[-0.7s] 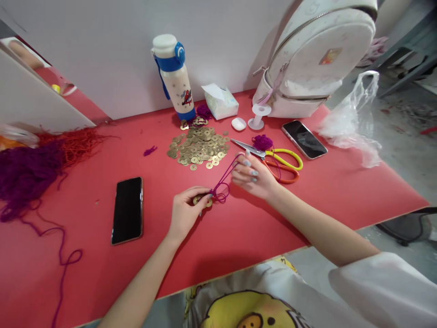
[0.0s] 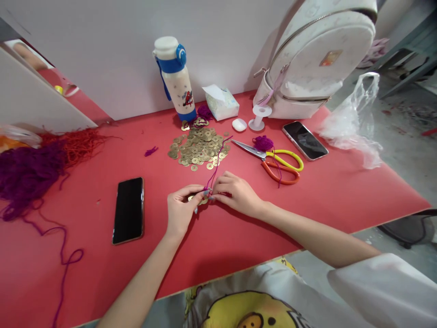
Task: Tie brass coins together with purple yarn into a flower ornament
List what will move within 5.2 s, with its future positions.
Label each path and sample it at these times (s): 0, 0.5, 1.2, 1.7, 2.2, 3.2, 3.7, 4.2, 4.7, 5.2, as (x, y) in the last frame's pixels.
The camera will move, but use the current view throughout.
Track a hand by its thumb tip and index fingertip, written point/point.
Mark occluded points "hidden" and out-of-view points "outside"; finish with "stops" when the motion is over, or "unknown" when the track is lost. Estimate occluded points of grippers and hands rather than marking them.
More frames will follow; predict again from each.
purple yarn strand: (210, 183) (209, 184) (219, 185) (211, 184) (213, 182) (218, 194) (218, 181) (213, 181) stops
left hand: (206, 191)/(205, 189) (206, 190)/(203, 188) (210, 194)/(213, 194) (206, 192)/(208, 194) (206, 192)/(207, 198) (210, 197)/(213, 200) (209, 199)/(211, 202) (199, 188)/(200, 191) stops
right hand: (210, 196)/(211, 199) (217, 185)/(207, 186) (224, 173)/(222, 178) (207, 203)/(214, 191) (213, 195)/(212, 204) (219, 188)/(216, 181) (236, 154)/(227, 161) (230, 167)/(220, 162) (208, 203)/(202, 194) (204, 211)/(201, 196)

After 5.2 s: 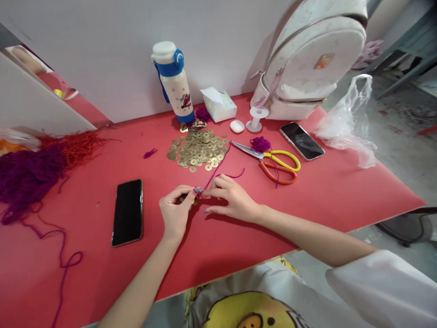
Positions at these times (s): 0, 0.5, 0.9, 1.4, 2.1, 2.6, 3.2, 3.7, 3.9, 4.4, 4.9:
purple yarn strand: (208, 183) (214, 182) (214, 187) (216, 194) (218, 205) (219, 205) (217, 194) (215, 190) (216, 193) (211, 186) (211, 187)
brass coin ornament: (197, 193) (205, 198) (208, 200) (208, 199) (205, 200) (207, 203) (208, 201) (205, 201) (204, 198) (204, 201) (204, 203)
left hand: (197, 188)/(198, 193) (206, 195)/(208, 196) (208, 194)/(212, 194) (208, 194)/(211, 195) (207, 195)/(211, 197) (208, 195)/(213, 196) (208, 194)/(211, 196) (207, 192)/(206, 192) (204, 190)/(204, 190) (205, 192)/(204, 192) (207, 196)/(205, 197)
right hand: (203, 212)/(200, 198) (208, 204)/(207, 207) (217, 181)/(216, 190) (221, 192)/(221, 205) (211, 192)/(211, 192) (211, 191)/(216, 192) (216, 187)/(224, 197) (236, 155)/(235, 137) (212, 186)/(213, 187) (209, 197)/(210, 198) (215, 202)/(213, 208)

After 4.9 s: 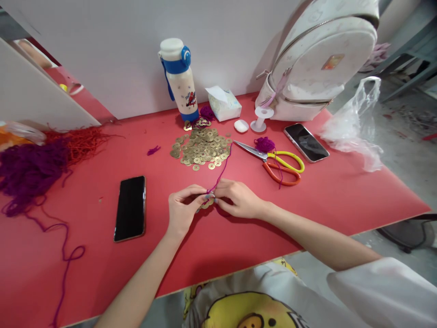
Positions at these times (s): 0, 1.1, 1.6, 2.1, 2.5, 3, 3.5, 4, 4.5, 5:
purple yarn strand: (214, 185) (218, 192) (214, 187) (213, 196) (221, 197) (225, 185) (221, 187) (212, 192) (208, 198) (208, 195)
brass coin ornament: (207, 201) (208, 200) (208, 197) (208, 199) (210, 200) (212, 205) (203, 206) (198, 190) (199, 190) (205, 191)
left hand: (210, 194)/(208, 195) (210, 192)/(212, 193) (208, 192)/(208, 197) (204, 193)/(208, 195) (210, 194)/(211, 199) (215, 201)/(215, 204) (205, 205)/(205, 208) (198, 185)/(199, 186) (198, 186)/(200, 187) (202, 189)/(204, 192)
right hand: (217, 200)/(215, 206) (217, 182)/(217, 179) (214, 193)/(213, 200) (213, 201)/(214, 211) (215, 198)/(215, 188) (241, 149)/(239, 161) (234, 156)/(229, 166) (229, 182)/(215, 182) (223, 201)/(202, 198) (205, 214)/(207, 209)

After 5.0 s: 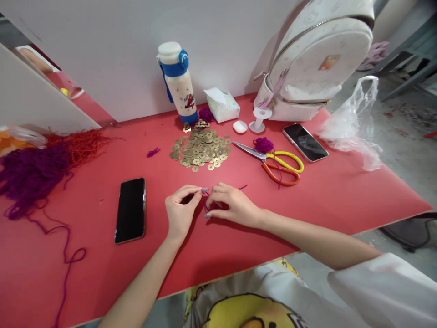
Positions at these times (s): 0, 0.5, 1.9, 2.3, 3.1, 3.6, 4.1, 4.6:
purple yarn strand: (208, 196) (219, 200) (219, 204) (219, 201) (220, 189) (212, 189) (217, 190) (219, 194)
brass coin ornament: (204, 192) (209, 194) (210, 197) (209, 196) (209, 196) (208, 194) (213, 200) (209, 196)
left hand: (201, 190)/(204, 193) (209, 193)/(213, 192) (209, 195)/(213, 197) (210, 194)/(213, 194) (210, 195)/(211, 194) (206, 193)/(207, 191) (212, 199)/(213, 199) (212, 195)/(207, 192)
right hand: (205, 215)/(207, 210) (219, 182)/(219, 191) (212, 193)/(216, 194) (215, 188)/(219, 188) (238, 156)/(233, 149) (211, 199)/(213, 200) (212, 199)/(210, 199) (222, 178)/(223, 193)

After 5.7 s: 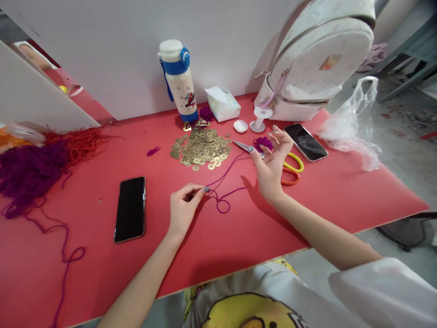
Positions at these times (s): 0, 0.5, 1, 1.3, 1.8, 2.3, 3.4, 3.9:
purple yarn strand: (219, 189) (213, 188) (215, 196) (214, 197) (232, 189) (201, 186) (216, 194) (215, 195)
brass coin ornament: (206, 192) (209, 194) (209, 196) (211, 198) (225, 220) (197, 189) (211, 192) (211, 193)
left hand: (206, 188)/(208, 191) (209, 191)/(209, 196) (207, 193)/(210, 198) (208, 192)/(211, 196) (228, 219)/(228, 224) (196, 185)/(196, 185) (211, 192)/(214, 190) (211, 192)/(214, 191)
right hand: (253, 148)/(271, 129) (213, 194)/(212, 199) (213, 193)/(215, 203) (213, 197)/(214, 201) (234, 155)/(239, 169) (211, 197)/(203, 196) (221, 178)/(222, 186) (219, 187)/(218, 194)

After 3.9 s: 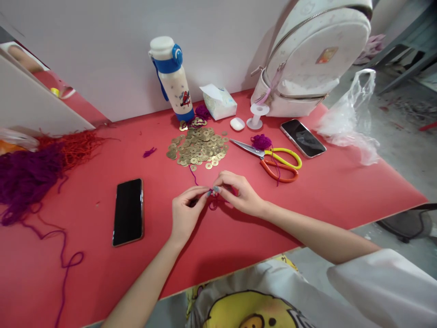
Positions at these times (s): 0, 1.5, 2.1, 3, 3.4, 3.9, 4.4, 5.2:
purple yarn strand: (212, 196) (212, 199) (212, 196) (209, 187) (209, 184) (215, 189) (219, 192) (215, 191)
left hand: (208, 193)/(212, 192) (209, 195)/(212, 196) (211, 196)/(214, 198) (205, 191)/(204, 190) (205, 192)/(205, 190) (212, 198)/(212, 198) (213, 198)/(213, 201) (210, 194)/(209, 190)
right hand: (216, 187)/(215, 195) (211, 194)/(213, 192) (210, 197)/(217, 195) (225, 168)/(221, 154) (207, 198)/(208, 197) (207, 205)/(208, 207) (209, 200)/(208, 200) (230, 164)/(226, 181)

